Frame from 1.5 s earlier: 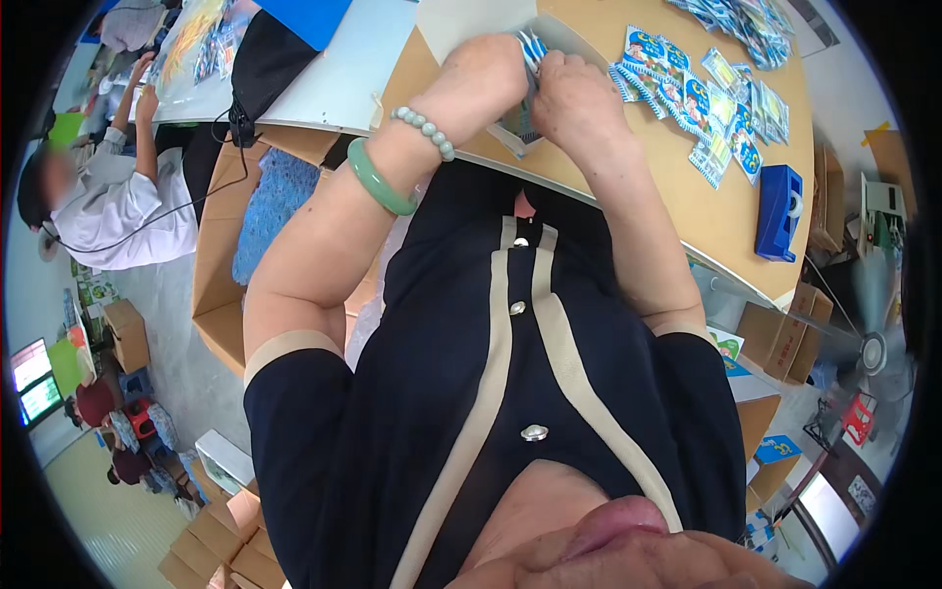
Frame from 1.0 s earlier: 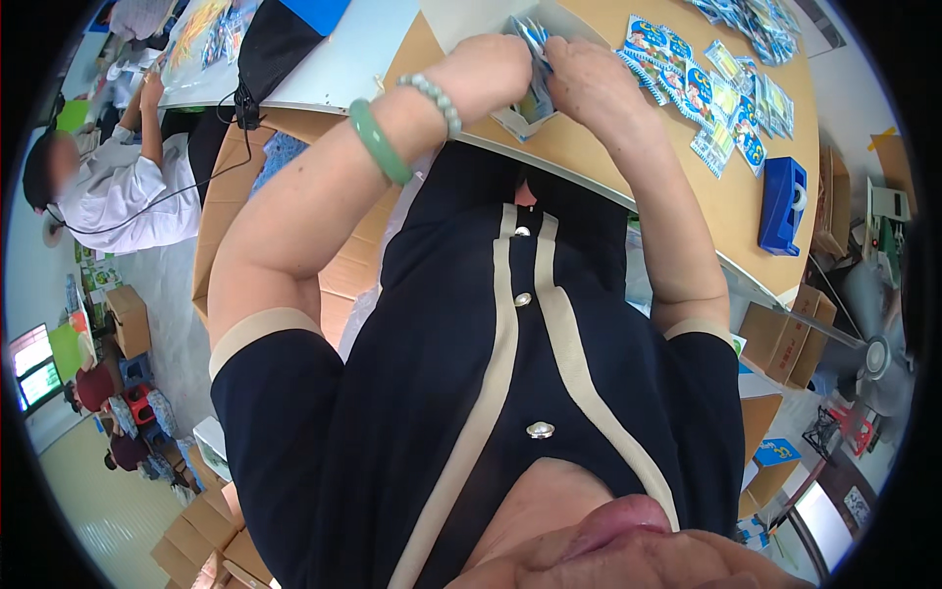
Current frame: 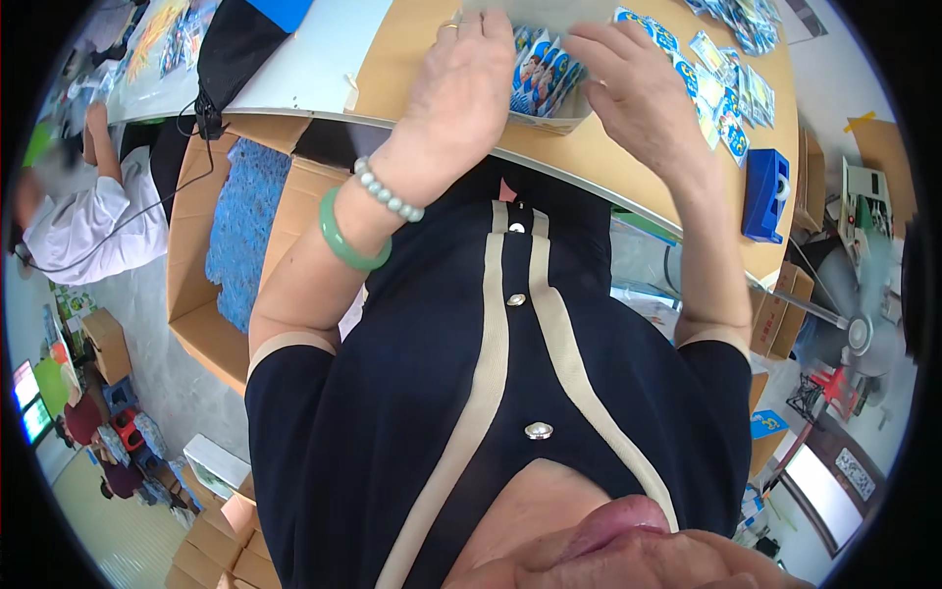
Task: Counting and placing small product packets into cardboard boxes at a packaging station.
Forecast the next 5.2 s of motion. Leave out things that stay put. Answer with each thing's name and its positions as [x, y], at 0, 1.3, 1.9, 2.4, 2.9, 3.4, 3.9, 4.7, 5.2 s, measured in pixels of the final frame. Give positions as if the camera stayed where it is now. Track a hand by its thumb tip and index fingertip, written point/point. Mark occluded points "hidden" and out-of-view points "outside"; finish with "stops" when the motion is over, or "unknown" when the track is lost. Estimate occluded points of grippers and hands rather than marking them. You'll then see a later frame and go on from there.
white and blue cardboard display box: [542, 77] [535, 81] [525, 72] [514, 61] [417, 10] [379, 10] stops
bunch of blue and white packets: [545, 74] [528, 75] [544, 69] [505, 48] [411, 15] [384, 11] stops
stack of blue and white packets: hidden hidden hidden hidden hidden hidden [600, 77] [576, 70] [561, 73]
left hand: [498, 53]/[505, 30] [481, 77]/[472, 76] [498, 93]/[499, 73] [518, 120]/[509, 98] [411, 49]/[400, 49] [580, 96]/[568, 93] [606, 69]/[609, 66] [580, 54]/[581, 50] [563, 55]/[568, 51]
right hand: [594, 77]/[570, 32] [563, 74]/[548, 60] [581, 69]/[574, 56] [542, 94]/[541, 86] [680, 90]/[700, 70] [693, 104]/[697, 95] [703, 157]/[718, 143] [672, 35]/[678, 30] [645, 49]/[648, 40]

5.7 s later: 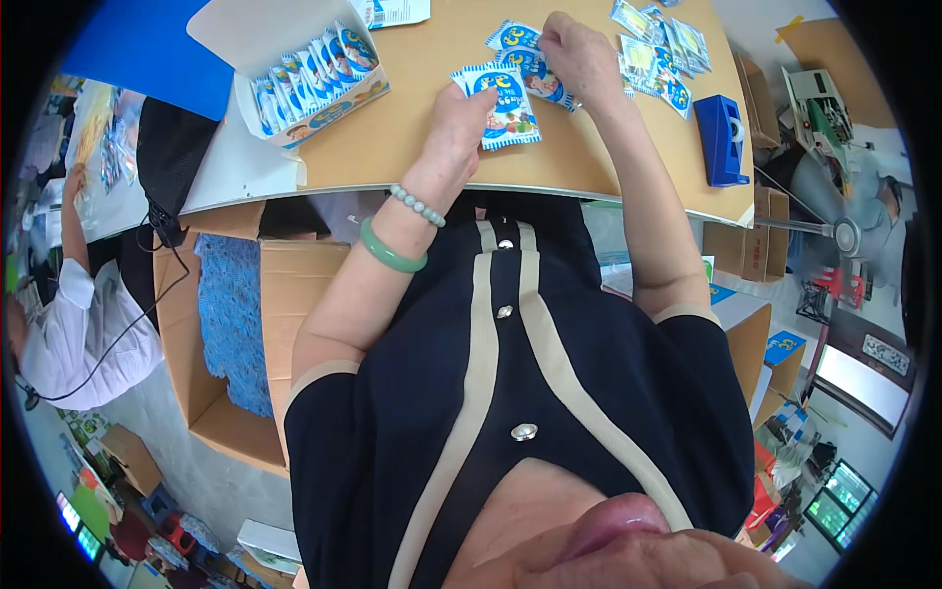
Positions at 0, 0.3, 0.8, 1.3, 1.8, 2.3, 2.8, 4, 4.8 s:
stack of blue and white packets: [499, 105] [487, 110] [481, 117] [487, 115] [487, 123] [481, 122] [496, 84] [509, 107] [527, 103]
left hand: [492, 91]/[496, 81] [483, 96]/[487, 87] [473, 98]/[477, 88] [487, 94]/[489, 83] [487, 100]/[489, 93] [479, 95]/[477, 89] [513, 79]/[480, 81] [507, 84]/[471, 82] [538, 92]/[487, 84]
right hand: [535, 47]/[553, 38] [526, 40]/[536, 35] [538, 82]/[548, 62] [506, 100]/[512, 89] [625, 72]/[632, 67] [584, 64]/[596, 62] [517, 123]/[523, 109] [594, 91]/[599, 88] [555, 142]/[553, 117]

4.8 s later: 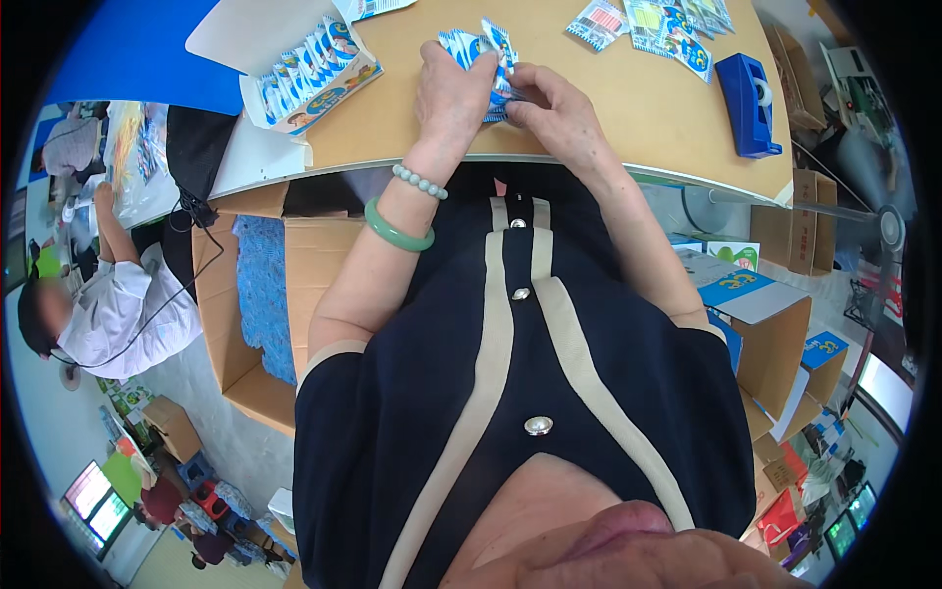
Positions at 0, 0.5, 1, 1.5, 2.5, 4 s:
stack of blue and white packets: [480, 68] [517, 73] [480, 47] [487, 51] [453, 59] [486, 52]
small blue and white packet: [692, 54] [692, 54] [692, 54] [680, 52] [650, 48] hidden
left hand: [488, 55]/[444, 57] [500, 52]/[463, 48] [486, 35]/[448, 32] [491, 35]/[446, 31] [453, 50]/[412, 49] [491, 49]/[441, 36]
right hand: [511, 102]/[509, 78] [547, 114]/[552, 82] [521, 82]/[515, 43] [687, 34]/[703, 41] [630, 15]/[640, 14] outside

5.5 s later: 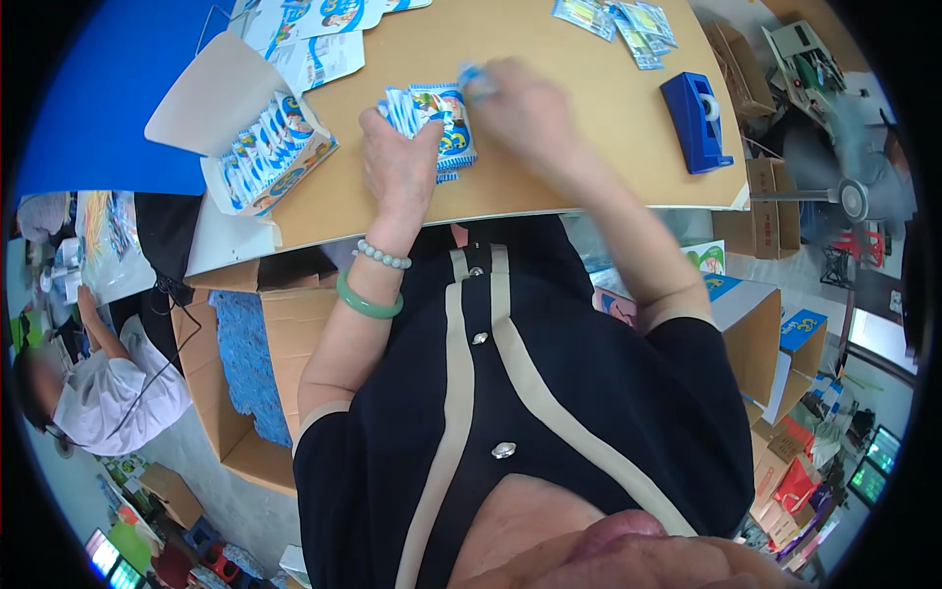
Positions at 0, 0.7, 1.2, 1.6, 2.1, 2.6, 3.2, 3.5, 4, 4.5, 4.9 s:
stack of blue and white packets: [433, 127] [443, 127] [432, 133] [426, 138] [427, 141] [431, 136] [426, 138] [431, 141] [429, 156] [467, 145] [463, 143]
small blue and white packet: hidden hidden [593, 46] [547, 116] [564, 131] [513, 126] [560, 95] [516, 100] hidden hidden hidden
left hand: [438, 122]/[387, 118] [443, 120]/[383, 119] [432, 128]/[374, 128] [432, 135]/[377, 135] [432, 136]/[377, 137] [436, 132]/[380, 132] [428, 138]/[375, 138] [437, 138]/[382, 138] [429, 136]/[394, 136] [468, 137]/[410, 127] [467, 125]/[444, 119]
right hand: [481, 90]/[492, 76] [521, 51]/[514, 31] [606, 55]/[608, 49] [575, 88]/[577, 76] [571, 126]/[576, 116] [521, 119]/[537, 101] [561, 97]/[560, 67] [503, 109]/[531, 86] [442, 151]/[463, 149] [488, 153]/[501, 137] [492, 159]/[494, 127]

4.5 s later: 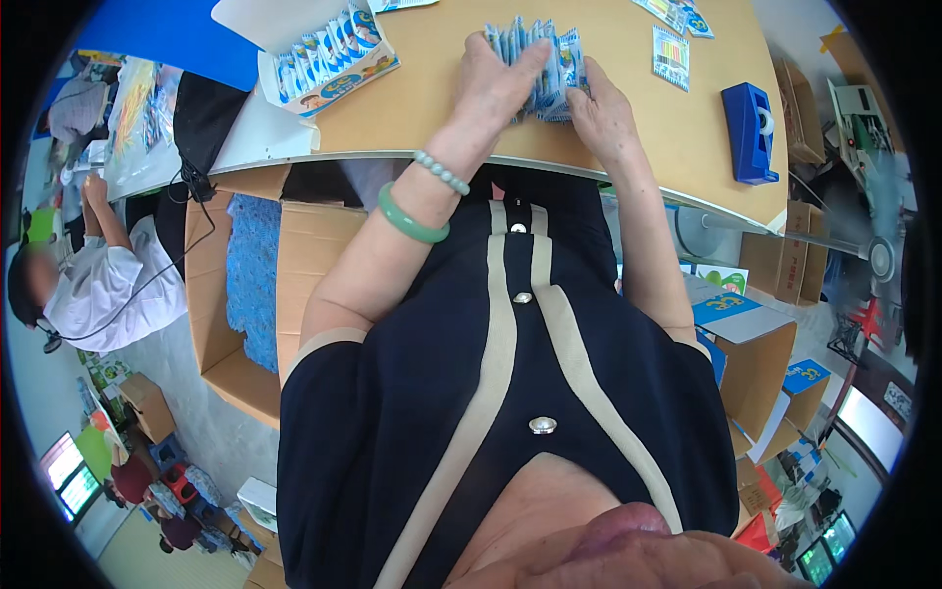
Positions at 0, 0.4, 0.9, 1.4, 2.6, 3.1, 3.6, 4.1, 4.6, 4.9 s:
stack of blue and white packets: [539, 69] [537, 64] [514, 57] [265, 41] [295, 51] [292, 62] [282, 74] [310, 52] [307, 62] [316, 93]
left hand: [543, 60]/[488, 41] [545, 47]/[522, 42] [519, 62]/[475, 55] [254, 47]/[246, 35] [310, 58]/[312, 42] [303, 69]/[307, 62] [215, 88]/[233, 83] [273, 57]/[251, 56] [262, 57]/[266, 42] [265, 79]/[266, 59]
right hand: [558, 78]/[571, 74] [561, 83]/[569, 60] [527, 95]/[544, 59] [283, 66]/[281, 25] [323, 49]/[333, 30] [319, 42]/[323, 23] [305, 48]/[306, 20] [299, 30]/[323, 3] [315, 29]/[315, 9] [330, 37]/[310, 22]

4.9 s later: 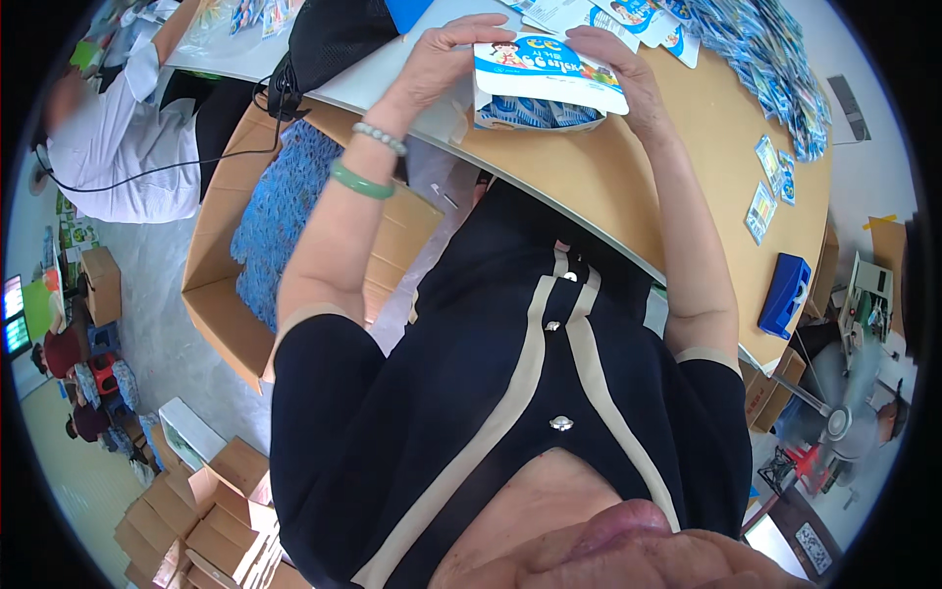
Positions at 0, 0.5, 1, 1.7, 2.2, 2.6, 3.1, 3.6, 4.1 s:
white and blue cardboard display box: [540, 81] [541, 91] [557, 107] [556, 107] [563, 113] [553, 123] [549, 130] [551, 130] [544, 126]
left hand: [495, 59]/[506, 39] [497, 107]/[525, 74] [523, 136]/[544, 95] [538, 120]/[555, 90] [536, 135]/[549, 95] [554, 141]/[555, 92] [543, 132]/[538, 108] [544, 133]/[545, 110] [516, 126]/[527, 92]
right hand: [579, 71]/[570, 41] [585, 100]/[571, 64] [596, 138]/[580, 97] [586, 137]/[567, 99] [582, 152]/[578, 99] [577, 145]/[568, 103] [577, 139]/[562, 111] [582, 133]/[567, 107] [587, 133]/[573, 102]

